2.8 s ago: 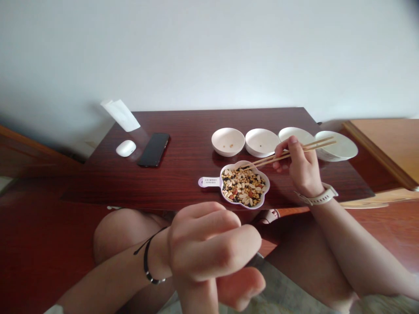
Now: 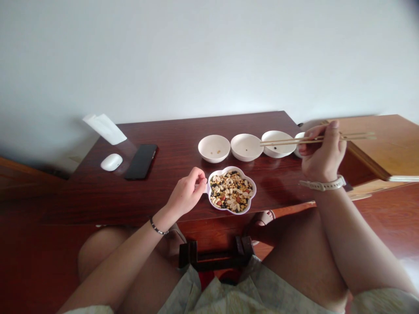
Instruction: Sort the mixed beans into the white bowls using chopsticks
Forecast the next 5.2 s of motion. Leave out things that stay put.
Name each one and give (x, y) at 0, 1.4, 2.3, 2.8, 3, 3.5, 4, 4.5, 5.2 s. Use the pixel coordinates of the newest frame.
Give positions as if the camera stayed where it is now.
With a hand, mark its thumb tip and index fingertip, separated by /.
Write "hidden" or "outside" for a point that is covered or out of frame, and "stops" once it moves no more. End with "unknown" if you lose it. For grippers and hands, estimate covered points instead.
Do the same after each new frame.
pair of wooden chopsticks: (314, 140) (273, 158) (329, 136) (331, 135) (331, 135) (310, 139) (280, 153) (274, 159) (270, 160)
black bean: hidden hidden (279, 141) (278, 151) hidden hidden hidden hidden hidden
right hand: (338, 120)/(313, 139) (274, 140)/(269, 160) (339, 123)/(317, 135) (341, 121)/(318, 134) (343, 121)/(318, 134) (329, 119)/(310, 137) (283, 135)/(273, 154) (275, 142)/(268, 161) (269, 144)/(262, 164)

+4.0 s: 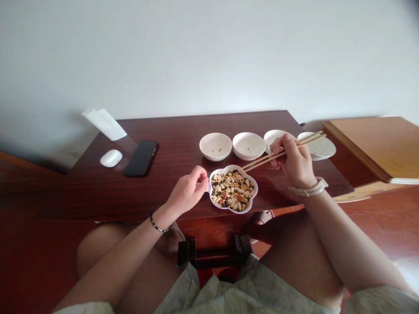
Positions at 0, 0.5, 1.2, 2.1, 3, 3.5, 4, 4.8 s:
pair of wooden chopsticks: (284, 152) (277, 158) (274, 159) (280, 146) (276, 145) (278, 152) (264, 158) (268, 155)
right hand: (288, 134)/(277, 153) (279, 141)/(271, 160) (273, 143)/(265, 163) (293, 125)/(276, 146) (290, 125)/(274, 145) (285, 129)/(275, 152) (268, 137)/(260, 159) (274, 132)/(268, 154)

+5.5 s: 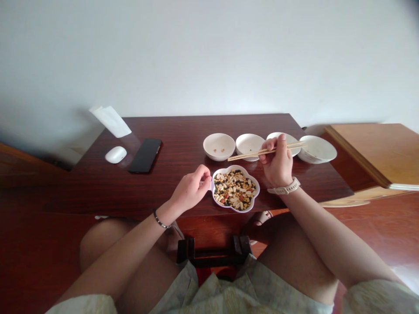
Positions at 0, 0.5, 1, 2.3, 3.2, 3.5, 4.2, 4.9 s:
pair of wooden chopsticks: (267, 152) (268, 149) (267, 150) (262, 158) (279, 152) (313, 142) (374, 147) (344, 139)
right hand: (286, 132)/(270, 150) (282, 134)/(267, 148) (280, 135)/(266, 149) (267, 139)/(259, 159) (291, 129)/(278, 150) (340, 118)/(316, 140) outside/(381, 145) (374, 126)/(345, 138)

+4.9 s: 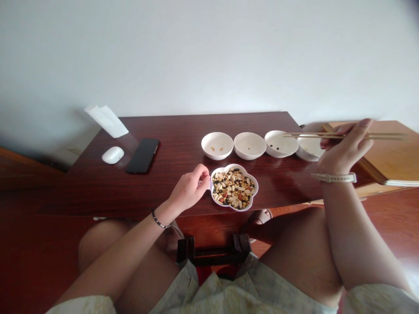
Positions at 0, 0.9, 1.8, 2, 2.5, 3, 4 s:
pair of wooden chopsticks: (342, 136) (263, 157) (262, 157) stops
right hand: (371, 123)/(344, 135) (267, 141)/(259, 159) (265, 140)/(257, 157) (264, 141)/(255, 158) stops

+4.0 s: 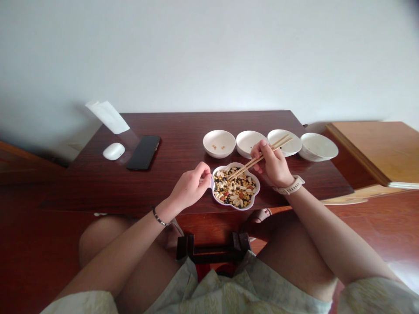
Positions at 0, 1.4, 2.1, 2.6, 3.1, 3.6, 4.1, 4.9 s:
pair of wooden chopsticks: (260, 158) (272, 144) (267, 151) (260, 155) stops
right hand: (263, 140)/(256, 159) (288, 125)/(272, 143) (275, 130)/(267, 149) (262, 138)/(255, 155) (263, 138)/(255, 155) (263, 137)/(256, 155) (260, 139)/(254, 157) (264, 138)/(257, 156)

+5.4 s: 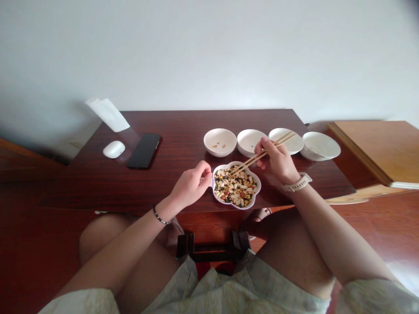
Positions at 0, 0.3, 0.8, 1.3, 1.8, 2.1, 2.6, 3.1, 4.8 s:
pair of wooden chopsticks: (263, 154) (264, 154) (266, 153) (294, 140) (340, 137) (329, 137) (339, 136) (299, 142) (260, 156)
black bean: hidden hidden hidden (250, 154) (283, 140) (280, 142) (277, 146) hidden hidden
right hand: (261, 137)/(257, 154) (263, 136)/(260, 154) (266, 134)/(264, 152) (307, 117)/(298, 137) (356, 123)/(335, 135) (341, 123)/(320, 136) (357, 123)/(334, 134) (309, 121)/(300, 139) (261, 143)/(255, 156)

